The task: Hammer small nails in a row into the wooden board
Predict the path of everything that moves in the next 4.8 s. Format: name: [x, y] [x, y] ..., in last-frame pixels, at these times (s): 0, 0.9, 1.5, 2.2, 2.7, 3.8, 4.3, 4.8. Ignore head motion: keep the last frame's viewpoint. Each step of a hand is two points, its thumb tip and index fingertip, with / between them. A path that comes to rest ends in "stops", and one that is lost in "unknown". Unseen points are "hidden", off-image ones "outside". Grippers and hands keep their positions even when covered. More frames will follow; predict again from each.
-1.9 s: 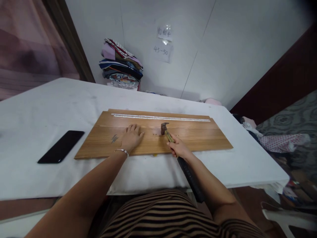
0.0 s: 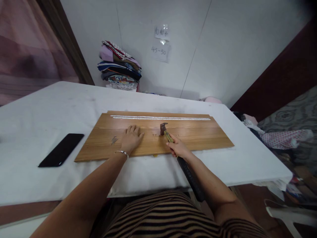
claw hammer with black and yellow handle: [180, 160] [180, 160] [180, 157] [124, 156] [134, 164] [141, 163] stops
left hand: [141, 133]/[140, 129] [142, 133]/[140, 129] [139, 130]/[139, 128] [138, 118]/[138, 125] [152, 128]/[154, 137] [158, 130]/[158, 137] stops
right hand: [163, 143]/[165, 132] [163, 143]/[163, 133] [165, 139]/[167, 127] [154, 145]/[148, 137] [188, 127]/[190, 126] stops

